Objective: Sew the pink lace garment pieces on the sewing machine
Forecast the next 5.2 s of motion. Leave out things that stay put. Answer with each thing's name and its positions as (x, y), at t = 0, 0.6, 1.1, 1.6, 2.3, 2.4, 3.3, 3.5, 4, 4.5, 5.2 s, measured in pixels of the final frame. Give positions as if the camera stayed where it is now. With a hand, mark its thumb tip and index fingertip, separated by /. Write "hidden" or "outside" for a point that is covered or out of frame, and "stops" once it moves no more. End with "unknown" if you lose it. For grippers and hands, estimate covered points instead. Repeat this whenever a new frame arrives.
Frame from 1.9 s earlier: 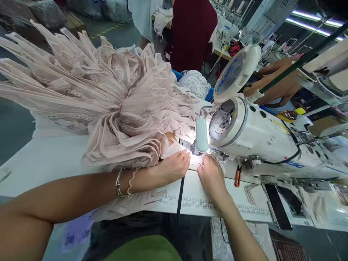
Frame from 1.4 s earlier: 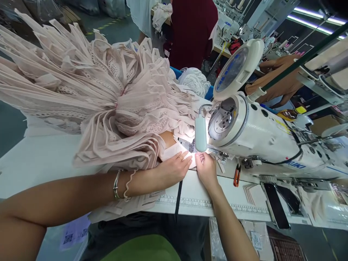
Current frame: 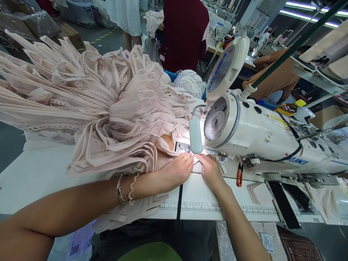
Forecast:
pink lace garment piece: (170, 152) (169, 149) (169, 149) (181, 142) (180, 143) (180, 143) (181, 142) (182, 142) (181, 139) (180, 136) (185, 136)
small pink fabric patch: (197, 165) (196, 164) (195, 164) (191, 160) (192, 162) (191, 163) hidden hidden hidden hidden hidden
left hand: (187, 167)/(195, 161) (187, 163)/(193, 161) (188, 162)/(194, 158) (182, 155)/(181, 160) (185, 157)/(187, 160) (185, 159)/(186, 162) (182, 159)/(187, 161) (181, 160)/(189, 160) (186, 159)/(189, 156) (185, 155)/(182, 158) (181, 151)/(183, 154)
right hand: (203, 161)/(190, 152) (203, 161)/(192, 157) (202, 159)/(192, 156) (203, 162)/(192, 157) (206, 161)/(195, 159) (206, 162)/(194, 161) (202, 165)/(189, 164) (202, 165)/(189, 163) (202, 163)/(189, 158) (202, 162)/(190, 152) (201, 156)/(193, 151)

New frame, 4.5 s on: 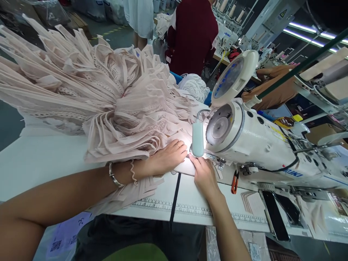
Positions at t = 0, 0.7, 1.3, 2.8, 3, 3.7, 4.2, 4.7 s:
pink lace garment piece: (181, 138) (185, 138) (182, 133) (182, 130) (182, 130) hidden hidden hidden
pink lace garment piece: hidden hidden hidden hidden hidden (155, 160) (174, 156) (176, 159)
left hand: (183, 157)/(180, 160) (180, 153)/(181, 156) (185, 150)/(189, 151) (186, 151)/(185, 153) (184, 148)/(185, 146) (179, 213)/(169, 210) (171, 181)/(173, 181) (165, 198)/(160, 205)

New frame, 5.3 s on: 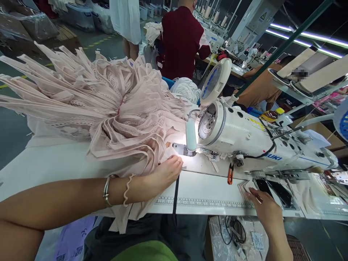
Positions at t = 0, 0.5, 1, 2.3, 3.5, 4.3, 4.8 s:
pink lace garment piece: (167, 154) (165, 148) (169, 153) (167, 152) (165, 150) (166, 149) (176, 140)
small pink fabric patch: (247, 188) (252, 181) (195, 162) (186, 162) (191, 163) (190, 162) (186, 159)
left hand: (170, 171)/(176, 173) (180, 161)/(180, 163) (179, 167)/(185, 162) (180, 162)/(181, 166) (184, 162)/(191, 161) (181, 158)/(184, 159) (179, 152)/(176, 159)
right hand: (248, 190)/(248, 192) (252, 183)/(250, 183) (199, 160)/(198, 166) (190, 161)/(185, 156) (197, 161)/(186, 153) (197, 159)/(187, 153) (198, 160)/(187, 158)

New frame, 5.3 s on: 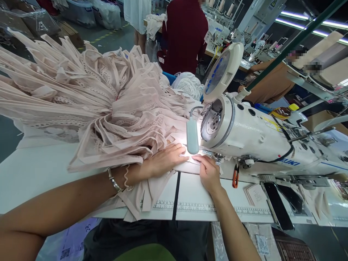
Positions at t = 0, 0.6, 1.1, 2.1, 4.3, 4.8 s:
pink lace garment piece: (178, 142) (177, 145) (177, 142) (177, 140) (179, 130) (178, 129)
left hand: (184, 157)/(185, 161) (182, 157)/(182, 163) (181, 158)/(181, 164) (183, 164)/(182, 160) unknown
right hand: (203, 161)/(192, 158) (202, 162)/(190, 162) (199, 165)/(186, 164) (199, 163)/(186, 158) (200, 164)/(188, 153) (198, 163)/(188, 152)

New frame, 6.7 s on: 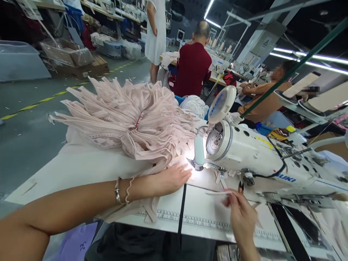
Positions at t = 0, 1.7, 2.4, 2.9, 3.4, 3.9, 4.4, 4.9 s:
pink lace garment piece: (171, 162) (181, 162) (179, 162) (180, 166) (176, 163) stops
small pink fabric patch: (217, 193) (198, 178) (193, 174) (196, 176) (195, 176) (198, 179) stops
left hand: (181, 178)/(190, 178) (186, 177)/(189, 176) (184, 173)/(191, 171) (187, 181)/(195, 177) (186, 175)/(189, 178) (190, 180)/(197, 175) (190, 180)/(197, 175) (190, 178)/(197, 174)
right hand: (232, 194)/(224, 192) (203, 180)/(203, 187) (198, 171)/(198, 176) (200, 171)/(198, 174) (195, 177)/(193, 171) (204, 175)/(194, 169) stops

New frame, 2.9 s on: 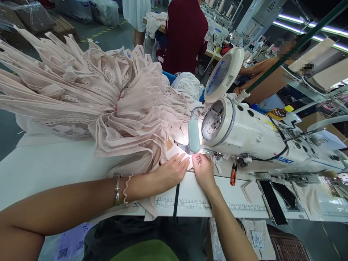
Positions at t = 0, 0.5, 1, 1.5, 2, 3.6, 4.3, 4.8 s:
pink lace garment piece: (173, 152) (169, 150) (168, 153) (169, 153) (169, 151) (177, 137) stops
right hand: (195, 156)/(193, 159) (190, 163)/(187, 156) (198, 159)/(188, 154) (197, 159)/(187, 152) (198, 159)/(188, 152) (197, 160)/(188, 156) (198, 161)/(187, 158) (198, 161)/(187, 159)

